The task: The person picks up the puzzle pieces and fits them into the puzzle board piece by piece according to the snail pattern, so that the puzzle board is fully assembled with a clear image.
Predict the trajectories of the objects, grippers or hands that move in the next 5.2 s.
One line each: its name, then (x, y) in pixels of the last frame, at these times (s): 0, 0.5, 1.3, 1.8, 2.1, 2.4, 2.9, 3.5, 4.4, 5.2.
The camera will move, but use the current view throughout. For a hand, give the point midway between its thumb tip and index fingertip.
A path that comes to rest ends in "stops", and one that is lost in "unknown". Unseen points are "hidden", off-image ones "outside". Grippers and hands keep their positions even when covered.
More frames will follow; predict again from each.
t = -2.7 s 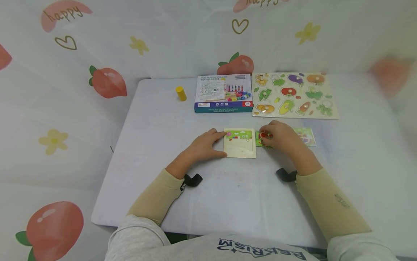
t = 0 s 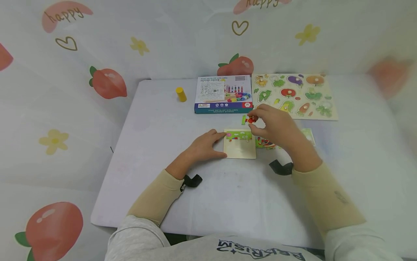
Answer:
green and red jigsaw piece: (248, 120) (235, 126) (232, 138) (232, 142) stops
right hand: (249, 123) (234, 129) (230, 141) (230, 144) (230, 145) (230, 144) (230, 145) (231, 143) (251, 133) (271, 135)

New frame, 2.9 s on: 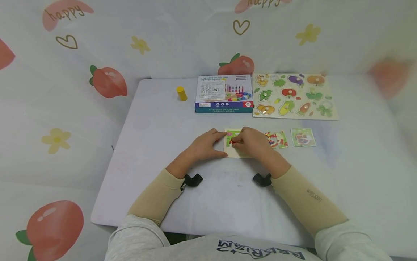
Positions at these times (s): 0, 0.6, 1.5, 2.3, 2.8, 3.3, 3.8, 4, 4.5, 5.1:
red spiral jigsaw piece: (272, 137) (272, 137) (272, 137) (272, 137) (270, 137) (274, 132) (278, 126) (278, 124) (271, 119) (253, 124)
right hand: (230, 145) (231, 143) (251, 133) (272, 135) (271, 141) (277, 135) (280, 128) (280, 125) (273, 120) (254, 125)

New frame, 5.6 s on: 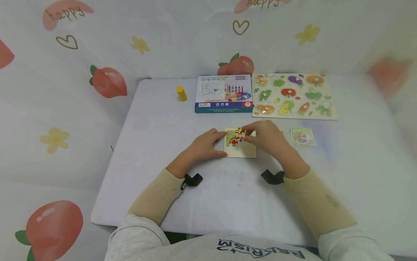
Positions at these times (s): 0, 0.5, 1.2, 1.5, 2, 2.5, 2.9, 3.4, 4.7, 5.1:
right hand: (242, 135) (240, 141) (242, 144) (240, 143) (240, 143) (238, 143) (242, 137) (249, 131) (280, 136) (281, 138)

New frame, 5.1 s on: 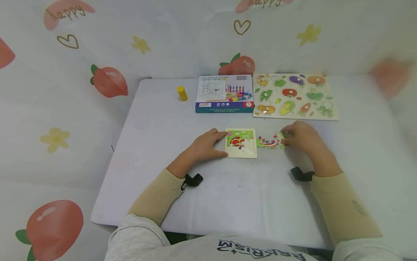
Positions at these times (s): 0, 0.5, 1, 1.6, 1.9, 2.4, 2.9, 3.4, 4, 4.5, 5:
pale green jigsaw piece with red tab: (280, 136) (280, 135) (279, 135) (281, 136) (285, 131) (290, 123) (280, 123) (266, 127) (253, 135) (249, 141) (248, 142)
right hand: (282, 138) (283, 138) (282, 138) (283, 138) (288, 134) (293, 125) (284, 124) (269, 128) (255, 136) (250, 142) (250, 144)

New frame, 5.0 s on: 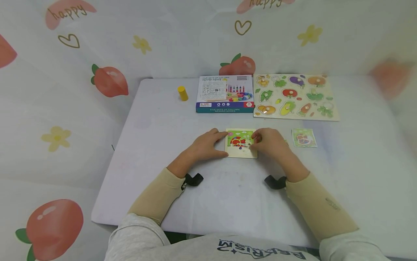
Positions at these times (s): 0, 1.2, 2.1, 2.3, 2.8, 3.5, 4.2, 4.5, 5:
green corner jigsaw piece: (261, 143) (261, 143) (261, 143) (261, 143) (262, 142) (269, 135) (274, 127) (267, 127) (248, 135)
right hand: (251, 144) (249, 145) (261, 141) (264, 143) (261, 142) (270, 136) (275, 128) (268, 128) (247, 135)

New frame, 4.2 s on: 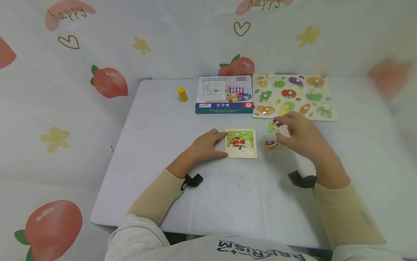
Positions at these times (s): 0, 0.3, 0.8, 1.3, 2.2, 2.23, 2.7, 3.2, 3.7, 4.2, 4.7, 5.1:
green corner jigsaw piece: (274, 128) (266, 127) (247, 135) (235, 144) (231, 150) stops
right hand: (275, 128) (267, 128) (247, 135) (234, 143) (230, 151) (230, 151) (230, 155) (238, 153) (256, 148) (271, 148) (272, 148) (269, 144)

